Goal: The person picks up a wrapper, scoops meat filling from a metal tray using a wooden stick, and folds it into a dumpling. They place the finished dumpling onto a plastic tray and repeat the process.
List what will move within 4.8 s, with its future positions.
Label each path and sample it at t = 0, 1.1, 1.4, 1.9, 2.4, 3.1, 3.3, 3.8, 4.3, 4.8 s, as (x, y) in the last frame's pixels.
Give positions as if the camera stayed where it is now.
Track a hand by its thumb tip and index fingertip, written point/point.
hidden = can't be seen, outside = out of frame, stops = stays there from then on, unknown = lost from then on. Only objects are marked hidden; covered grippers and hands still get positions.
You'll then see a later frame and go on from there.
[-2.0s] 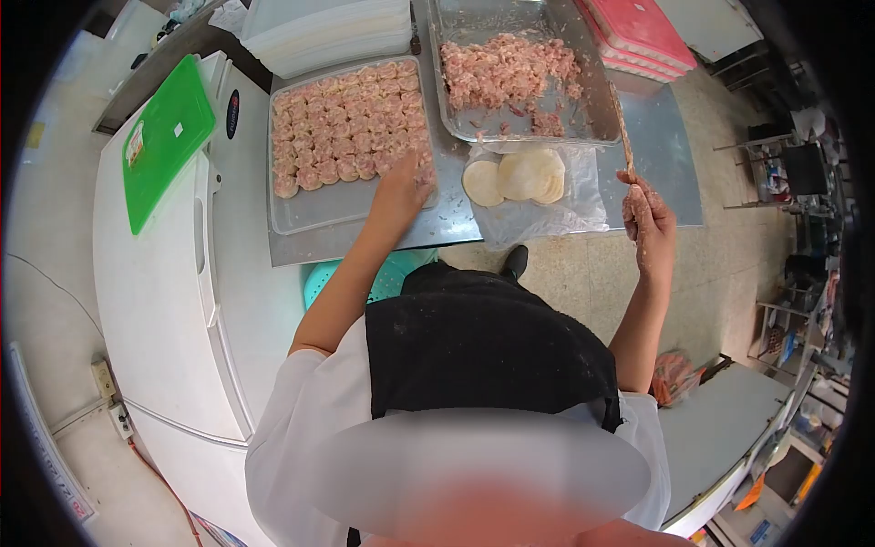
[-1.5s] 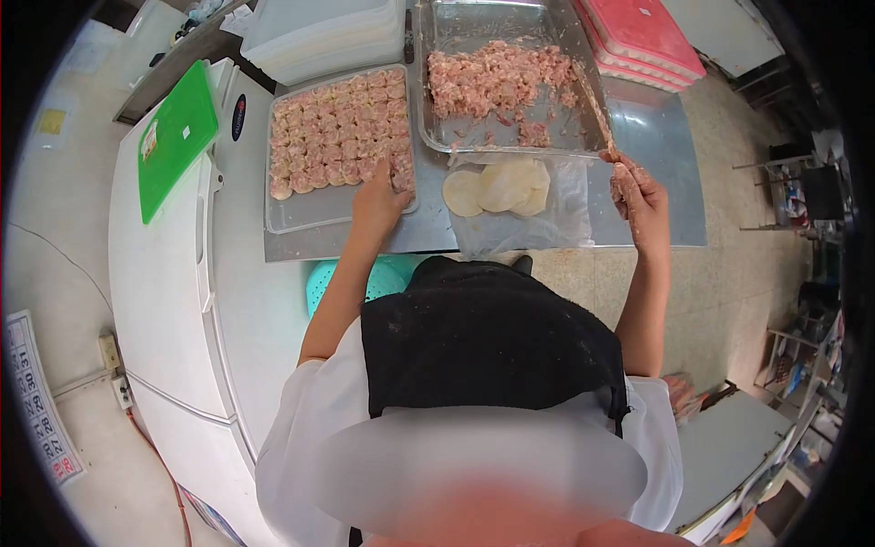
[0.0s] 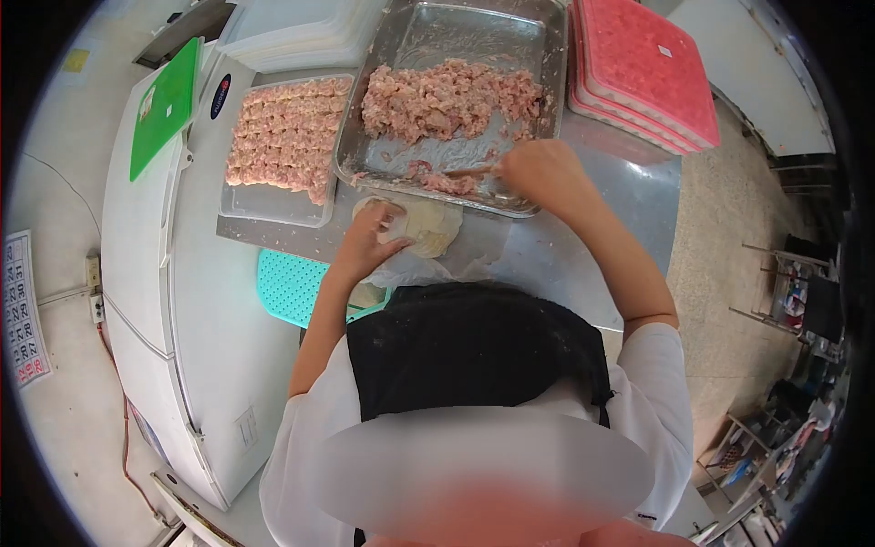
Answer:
wooden-handled filling spatula: (479, 171) (439, 184) (430, 166) (416, 144) (422, 143) (494, 134) (475, 147) (486, 122) (486, 138) (409, 162)
round wrapper / meat dumpling: hidden hidden hidden (351, 167) (379, 119) (430, 117) (432, 126) (414, 111) (420, 131) (343, 149)
left hand: (403, 227)/(399, 220) (420, 233)/(424, 225) (425, 233)/(430, 224) (337, 158)/(350, 145) (322, 99)/(375, 84) (461, 129)/(448, 57) (463, 160)/(475, 114) (431, 129)/(418, 94) (443, 163)/(443, 126) (373, 171)/(364, 141)
right hand: (516, 170)/(520, 174) (455, 186)/(466, 190) (457, 166)/(469, 171) (437, 157)/(449, 166) (462, 181)/(461, 161) (542, 171)/(524, 165) (517, 177)/(503, 167) (522, 136)/(520, 127) (537, 157)/(526, 143) (462, 195)/(459, 173)

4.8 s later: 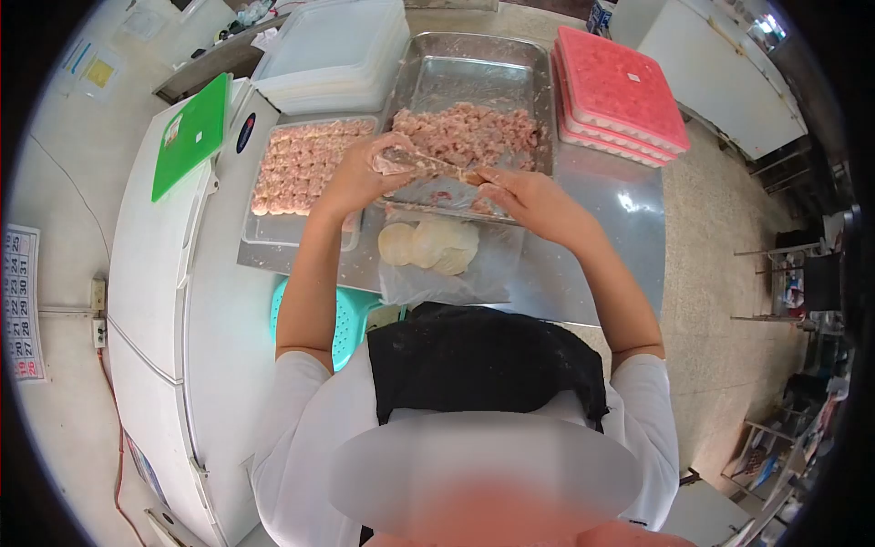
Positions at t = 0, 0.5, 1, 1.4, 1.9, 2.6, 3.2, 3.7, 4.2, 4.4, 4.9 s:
wooden-handled filling spatula: (446, 170) (425, 178) (449, 204) (433, 227) (532, 196) (527, 151) (487, 206) (451, 198) (480, 166) (462, 170) (494, 156)
round wrapper / meat dumpling: (391, 159) (314, 228) (342, 236) hidden hidden (342, 239) stops
round wrapper / meat dumpling: hidden hidden hidden hidden hidden hidden hidden (398, 240) (398, 180) (421, 173) (451, 165)
left hand: (417, 177)/(409, 153) (315, 246)/(314, 206) (338, 244)/(341, 198) (356, 232)/(351, 200) (412, 202)/(409, 196) (429, 186)/(424, 175) (427, 249)/(430, 227) (402, 232)/(403, 225) (385, 170)/(394, 159) (386, 143)/(412, 127) (414, 137)/(447, 133)
right hand: (491, 192)/(485, 179) (439, 207)/(435, 196) (462, 242)/(459, 235) (460, 236)/(474, 235) (555, 192)/(560, 194) (541, 158)/(543, 161) (513, 210)/(520, 212) (474, 203)/(488, 211) (497, 174)/(493, 188) (499, 176)/(488, 177) (537, 176)/(528, 164)

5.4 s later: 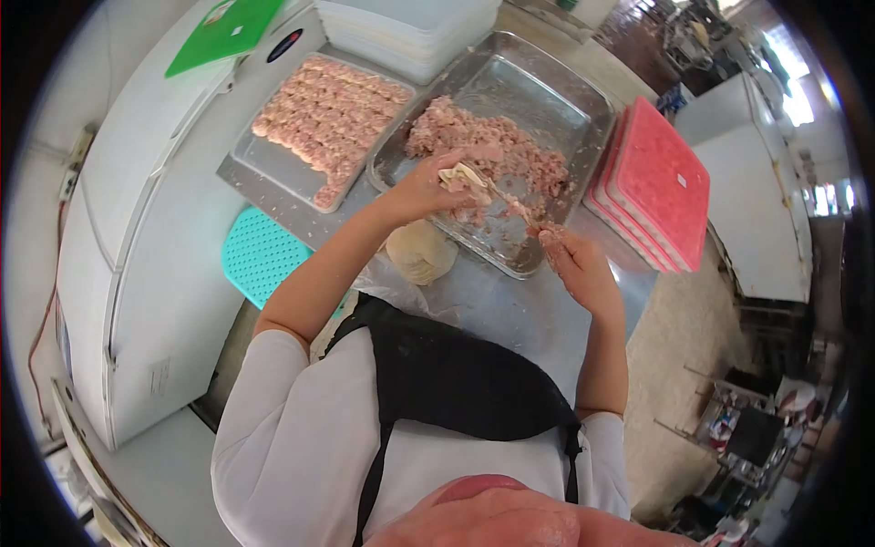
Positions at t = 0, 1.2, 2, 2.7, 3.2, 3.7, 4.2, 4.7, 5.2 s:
wooden-handled filling spatula: (509, 201) (507, 171) (544, 195) (526, 186) (519, 199) (479, 195) (462, 197) (409, 219) (317, 207)
round wrapper / meat dumpling: (462, 182) (460, 122) (486, 164) (468, 143) (469, 179) (433, 165) (292, 163) (326, 173) (328, 175)
left hand: (479, 198)/(490, 153) (463, 108)/(479, 112) (487, 208)/(503, 167) (490, 168)/(482, 145) (474, 200)/(482, 166) (455, 204)/(464, 160) (289, 178)/(294, 146) (321, 184)/(321, 156) (310, 177)/(321, 151)
right hand: (548, 234)/(538, 230) (504, 204)/(516, 190) (570, 238)/(574, 224) (536, 208)/(537, 195) (551, 229)/(544, 214) (521, 243)/(522, 224) (459, 236)/(455, 224) (396, 264)/(399, 254) (328, 233)/(342, 250)

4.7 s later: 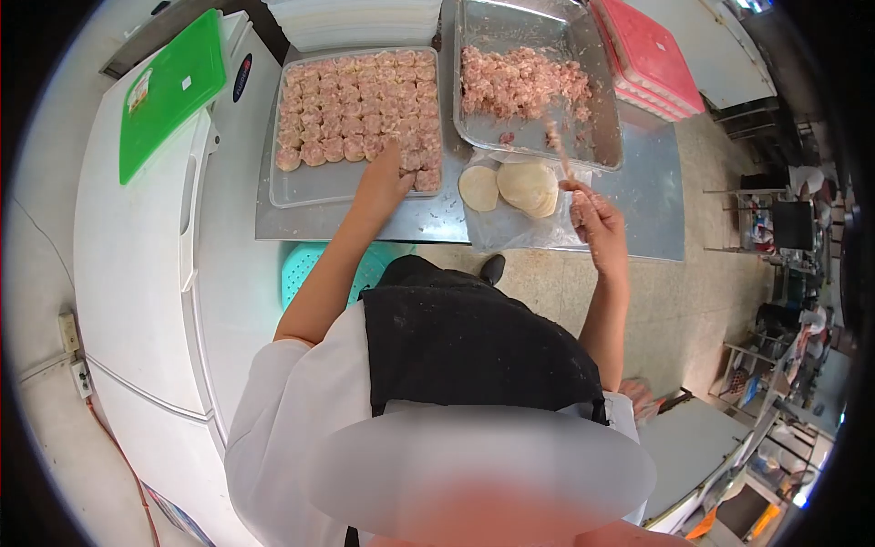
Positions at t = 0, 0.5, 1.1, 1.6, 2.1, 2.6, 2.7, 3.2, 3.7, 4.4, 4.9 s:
wooden-handled filling spatula: (562, 156) (445, 190) (467, 175) (531, 167) (603, 97) (599, 128) (583, 109) (568, 145) (575, 138) (550, 114) (600, 111)
round wrapper / meat dumpling: hidden hidden hidden hidden hidden hidden (535, 185) (526, 163) (472, 143) (517, 94) (535, 95)
left hand: (411, 174)/(394, 147) (389, 174)/(382, 145) (391, 176)/(389, 156) (413, 185)/(414, 164) (531, 188)/(532, 168) (546, 189)/(543, 177) (544, 187)/(542, 175) (517, 143)/(516, 143) (474, 127)/(477, 123) (484, 74)/(509, 73) (516, 62)/(534, 67)
right hand: (577, 196)/(563, 189) (482, 206)/(498, 216) (501, 191)/(515, 201) (567, 192)/(567, 196) (628, 103)/(631, 106) (617, 135)/(616, 136) (600, 124)/(598, 125) (591, 151)/(592, 150) (601, 143)/(602, 147) (576, 138)/(563, 133) (631, 143)/(623, 129)

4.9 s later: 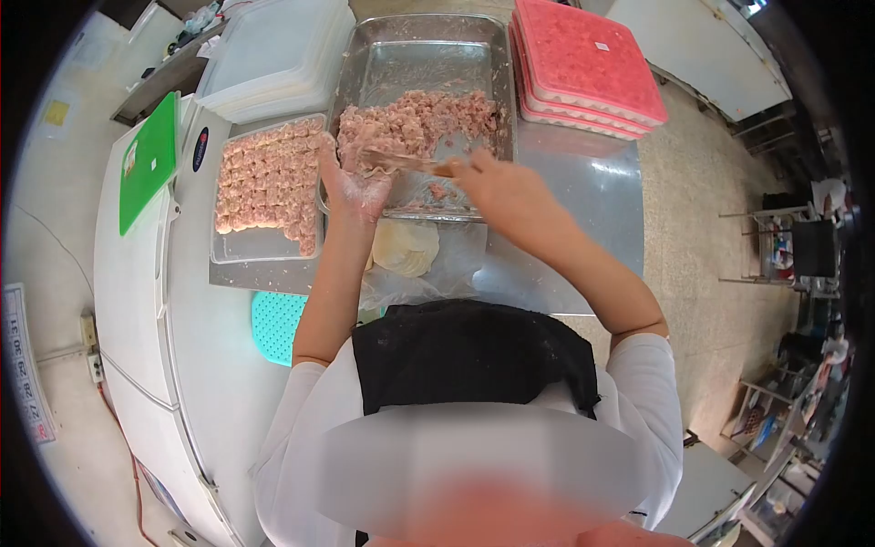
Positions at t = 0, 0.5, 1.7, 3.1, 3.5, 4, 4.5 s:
wooden-handled filling spatula: (417, 164) (436, 155) (383, 188) (389, 240) (399, 212) (494, 96) (462, 196)
round wrapper / meat dumpling: (366, 159) (380, 153) (343, 176) (292, 242) stops
left hand: (322, 138)/(366, 127) (406, 175)/(388, 127) (350, 195)/(345, 162) (288, 254)/(284, 216) (279, 249)/(275, 220) (280, 235)/(269, 207) (407, 244)/(410, 231)
right hand: (468, 193)/(462, 176) (480, 168)/(469, 168) (430, 210)/(430, 192) (410, 282)/(417, 267) (428, 239)/(431, 236) (520, 102)/(523, 105) (496, 199)/(498, 201)

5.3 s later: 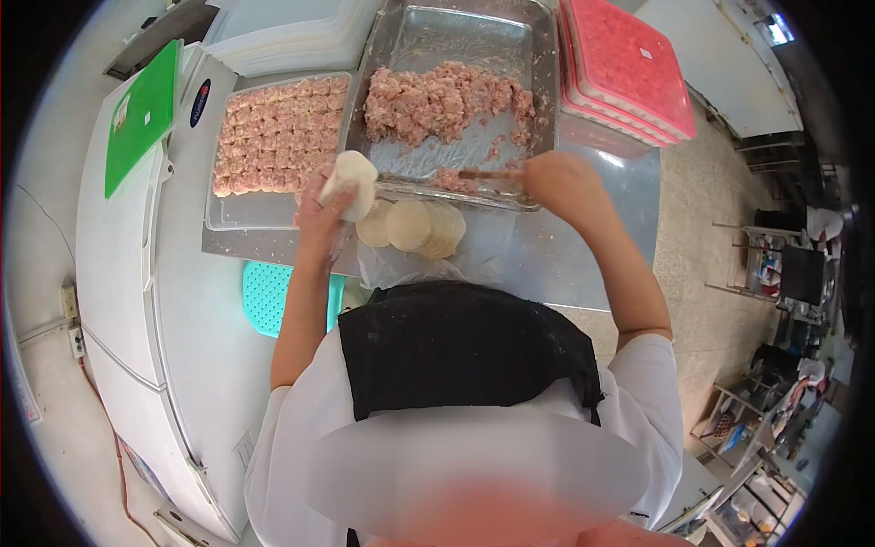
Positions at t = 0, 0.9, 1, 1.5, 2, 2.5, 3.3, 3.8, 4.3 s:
wooden-handled filling spatula: (495, 174) (428, 118) (443, 141) (472, 142) (492, 148) (499, 124) (332, 201) (415, 223) (414, 233)
round wrapper / meat dumpling: (350, 185) (396, 104) (388, 111) (415, 117) (454, 137) (419, 124) (290, 192) (261, 208) (280, 201)
left hand: (346, 181)/(347, 167) (329, 91)/(388, 82) (327, 97)/(391, 83) (360, 89)/(409, 78) (472, 162)/(479, 121) (443, 138)/(423, 95) (317, 222)/(309, 162) (267, 223)/(259, 193) (281, 215)/(267, 185)
right hand: (529, 178)/(537, 183) (452, 158)/(448, 150) (476, 170)/(477, 154) (522, 171)/(516, 148) (542, 166)/(525, 147) (526, 145)/(523, 127) (390, 226)/(389, 198) (433, 269)/(439, 256) (431, 277)/(437, 266)

